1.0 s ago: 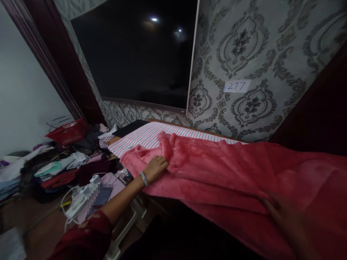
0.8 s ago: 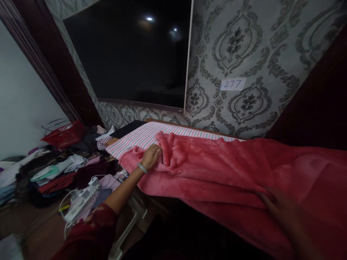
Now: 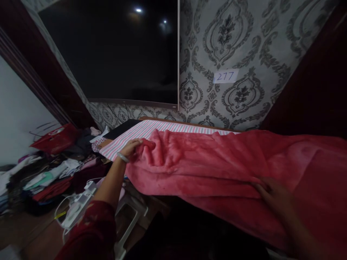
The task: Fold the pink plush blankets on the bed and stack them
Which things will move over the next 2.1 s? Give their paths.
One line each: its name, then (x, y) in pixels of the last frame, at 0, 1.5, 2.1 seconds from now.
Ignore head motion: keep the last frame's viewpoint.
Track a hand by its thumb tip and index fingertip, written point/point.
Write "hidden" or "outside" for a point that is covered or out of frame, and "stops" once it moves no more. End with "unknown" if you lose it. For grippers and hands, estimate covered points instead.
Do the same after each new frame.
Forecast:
coral-pink plush blanket: (244, 173) (252, 177) (253, 177)
left hand: (145, 142)/(142, 145) (154, 150)/(153, 151) (152, 141)/(149, 133)
right hand: (254, 181)/(253, 180) (253, 180)/(251, 180) (260, 150)/(258, 155)

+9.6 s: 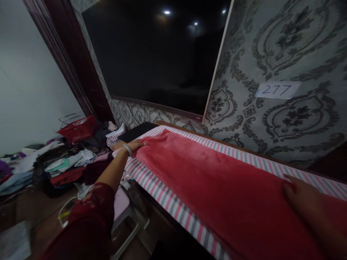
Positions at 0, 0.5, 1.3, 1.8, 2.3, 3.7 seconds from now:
coral-pink plush blanket: (255, 202) (272, 219) (292, 229) (285, 219) (282, 231) (269, 205)
left hand: (151, 144)/(148, 144) (141, 153)/(137, 151) (155, 140)/(152, 139) (137, 148)/(136, 150) unknown
right hand: (285, 181)/(279, 178) (249, 235)/(241, 218) (268, 242)/(259, 225) (263, 251)/(249, 239) (260, 259)/(249, 252) (280, 199)/(274, 190)

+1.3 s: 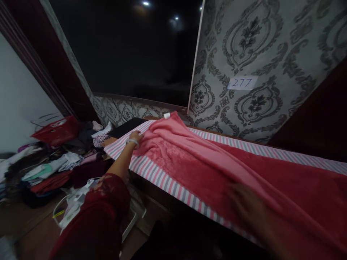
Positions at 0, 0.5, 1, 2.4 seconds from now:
coral-pink plush blanket: (249, 181) (246, 177) (244, 184) (239, 172)
left hand: (146, 133)/(142, 132) (129, 142)/(128, 144) unknown
right hand: (235, 193)/(231, 184) (233, 201)/(225, 196) (230, 205)/(224, 204) (245, 166)/(242, 161)

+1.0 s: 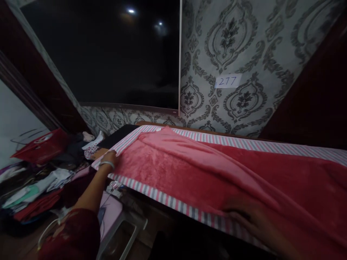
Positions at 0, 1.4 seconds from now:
coral-pink plush blanket: (241, 184) (236, 171)
right hand: (230, 209)/(224, 208) (241, 164)/(238, 159)

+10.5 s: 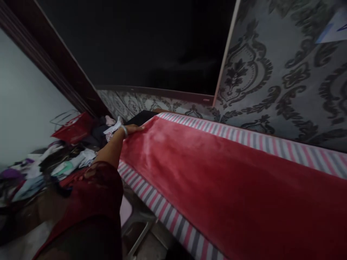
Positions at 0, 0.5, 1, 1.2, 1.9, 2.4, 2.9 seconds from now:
coral-pink plush blanket: (266, 202) (257, 197) (245, 191) (251, 194) (307, 227) (270, 195) (265, 193)

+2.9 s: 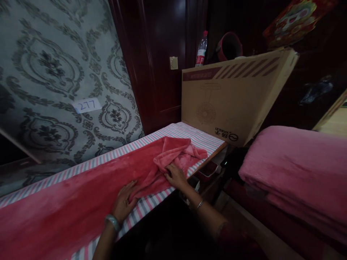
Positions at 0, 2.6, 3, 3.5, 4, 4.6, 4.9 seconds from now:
coral-pink plush blanket: (87, 199) (101, 182) (100, 184) (98, 184) (96, 187) (97, 192) (98, 195)

